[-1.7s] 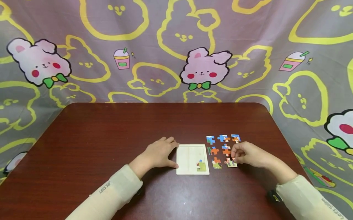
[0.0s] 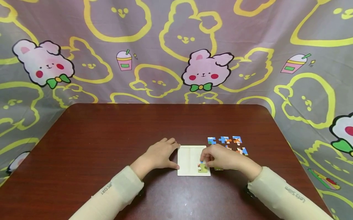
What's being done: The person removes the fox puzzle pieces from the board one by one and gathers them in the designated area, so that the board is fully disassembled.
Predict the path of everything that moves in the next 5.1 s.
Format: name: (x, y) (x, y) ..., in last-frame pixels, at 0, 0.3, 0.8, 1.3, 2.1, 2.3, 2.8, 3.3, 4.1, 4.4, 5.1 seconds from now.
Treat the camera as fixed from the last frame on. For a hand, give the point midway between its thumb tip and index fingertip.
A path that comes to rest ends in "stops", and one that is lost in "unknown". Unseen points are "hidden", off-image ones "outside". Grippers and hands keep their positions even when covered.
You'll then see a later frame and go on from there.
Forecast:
green corner puzzle piece: (202, 167) (202, 167) (203, 168) (203, 167) (204, 166) (207, 165) (219, 162) (232, 161) (243, 161) (245, 164) (248, 164)
right hand: (204, 165) (204, 166) (204, 166) (203, 165) (204, 162) (207, 161) (218, 157) (230, 156) (241, 156) (244, 158) (246, 159)

